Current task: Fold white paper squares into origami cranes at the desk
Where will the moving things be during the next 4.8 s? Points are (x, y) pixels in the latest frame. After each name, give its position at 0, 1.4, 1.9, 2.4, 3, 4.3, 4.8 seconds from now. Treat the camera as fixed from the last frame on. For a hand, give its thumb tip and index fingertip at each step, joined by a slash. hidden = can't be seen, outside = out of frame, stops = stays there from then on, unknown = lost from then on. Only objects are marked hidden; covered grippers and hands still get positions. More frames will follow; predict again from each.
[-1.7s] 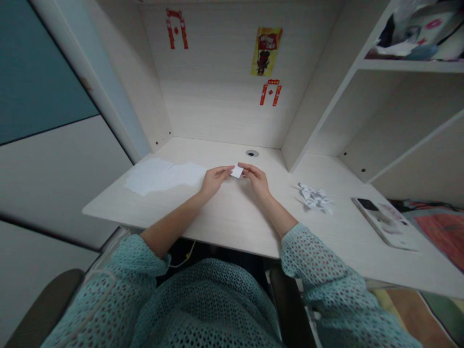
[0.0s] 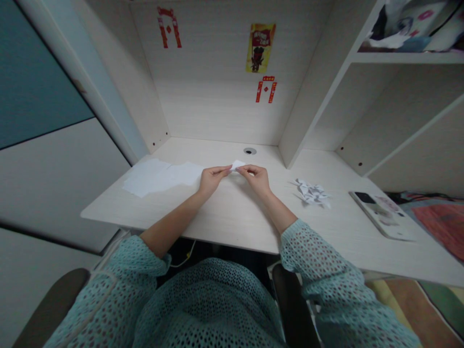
left hand: (231, 171)/(231, 167) (230, 169)/(230, 164) (231, 170)/(229, 164) (231, 171)/(229, 167) (235, 177)/(231, 169) (234, 175)/(231, 169) (236, 179)/(234, 179)
right hand: (238, 169)/(237, 170) (238, 169)/(238, 168) (237, 171)/(237, 170) (237, 172)/(238, 170) (239, 172)/(252, 173) (236, 173)/(239, 163) (234, 174)/(237, 178)

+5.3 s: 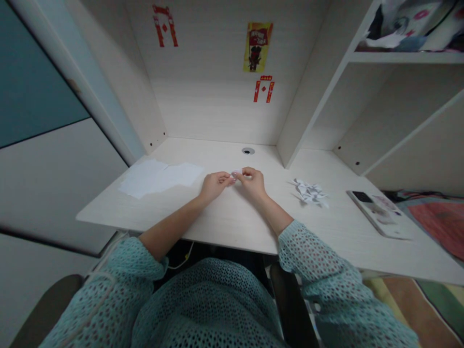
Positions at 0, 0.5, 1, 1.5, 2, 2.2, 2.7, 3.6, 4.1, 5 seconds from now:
left hand: (235, 180)/(234, 181) (234, 179)/(233, 183) (231, 178)/(230, 182) (230, 178)/(230, 184) (234, 180)/(233, 187) (232, 177)/(234, 182) (233, 179)/(234, 184) (228, 170)/(229, 174) stops
right hand: (235, 173)/(238, 179) (235, 172)/(239, 177) (236, 171)/(239, 176) (234, 172)/(234, 177) (235, 173)/(237, 178) (235, 173)/(235, 176) (235, 173)/(236, 181) (232, 178)/(236, 167) stops

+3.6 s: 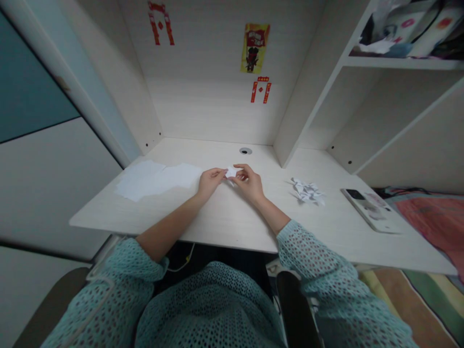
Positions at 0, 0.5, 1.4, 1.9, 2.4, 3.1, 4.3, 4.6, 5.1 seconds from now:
left hand: (227, 170)/(227, 174) (228, 170)/(229, 172) (229, 171)/(230, 173) (224, 169)/(225, 172) (223, 167)/(224, 169) (230, 174)/(224, 164) stops
right hand: (231, 178)/(234, 167) (239, 171)/(235, 167) (233, 175)/(234, 169) (232, 176)/(234, 169) (233, 178)/(230, 176) (231, 177)/(231, 177) (235, 173)/(234, 176) (237, 173)/(234, 173) (235, 175)/(231, 173)

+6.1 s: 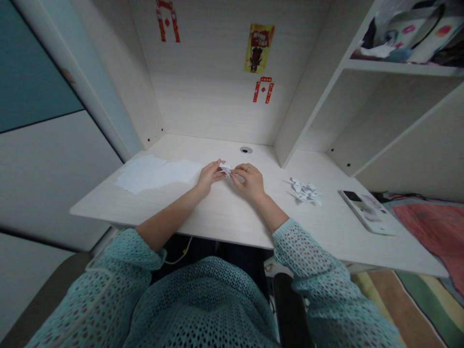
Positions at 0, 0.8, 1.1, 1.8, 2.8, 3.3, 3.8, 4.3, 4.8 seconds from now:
folded white origami paper: (226, 169) (233, 175) (234, 177) (229, 175) (227, 173) stops
left hand: (220, 161)/(224, 163) (230, 169)/(232, 172) (232, 170)/(235, 173) (237, 177)/(236, 175) (226, 165)/(229, 171) (234, 174)/(229, 161) (230, 176)/(227, 163) stops
right hand: (233, 176)/(230, 172) (236, 175)/(232, 168) (238, 174)/(233, 170) (239, 175)/(234, 171) (238, 169)/(236, 168) (242, 169)/(237, 167) (233, 175)/(232, 166) stops

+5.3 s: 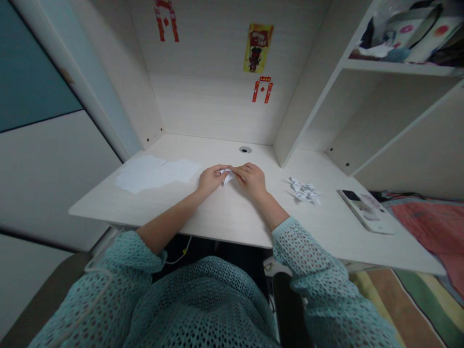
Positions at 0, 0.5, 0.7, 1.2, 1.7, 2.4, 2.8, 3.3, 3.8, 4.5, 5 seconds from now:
folded white origami paper: (227, 175) (227, 172) (228, 169) (230, 171) (234, 170) (236, 171) (236, 172) (233, 172) stops
left hand: (229, 173)/(230, 168) (224, 170)/(225, 164) (224, 168)/(224, 163) (229, 173)/(229, 166) (233, 178)/(236, 167) (230, 176)/(236, 166) (234, 176)/(238, 175) (231, 172)/(235, 172) (230, 173)/(233, 175) (231, 173)/(233, 172) (230, 172)/(229, 169)
right hand: (236, 174)/(229, 168) (230, 176)/(230, 162) (232, 173)/(231, 163) (231, 175)/(232, 163) (236, 172)/(236, 162) (235, 171)/(236, 161) (238, 171)/(234, 163) (235, 174)/(229, 165) (233, 178)/(225, 168) (235, 173)/(235, 170) (234, 171)/(236, 170)

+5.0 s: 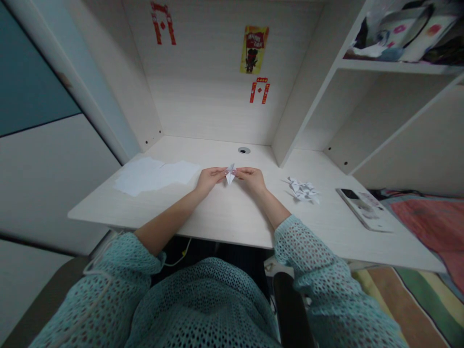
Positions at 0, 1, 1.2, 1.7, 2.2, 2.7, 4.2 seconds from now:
left hand: (229, 173)/(228, 170) (230, 176)/(229, 177) (230, 176)/(227, 178) (230, 173)/(228, 176) (225, 168)/(225, 174) (231, 173)/(226, 176) (220, 165)/(220, 167)
right hand: (233, 172)/(234, 171) (233, 173)/(231, 170) (231, 173)/(230, 167) (231, 173)/(231, 176) (228, 174)/(227, 182) (226, 177)/(226, 182) (223, 180)/(225, 187)

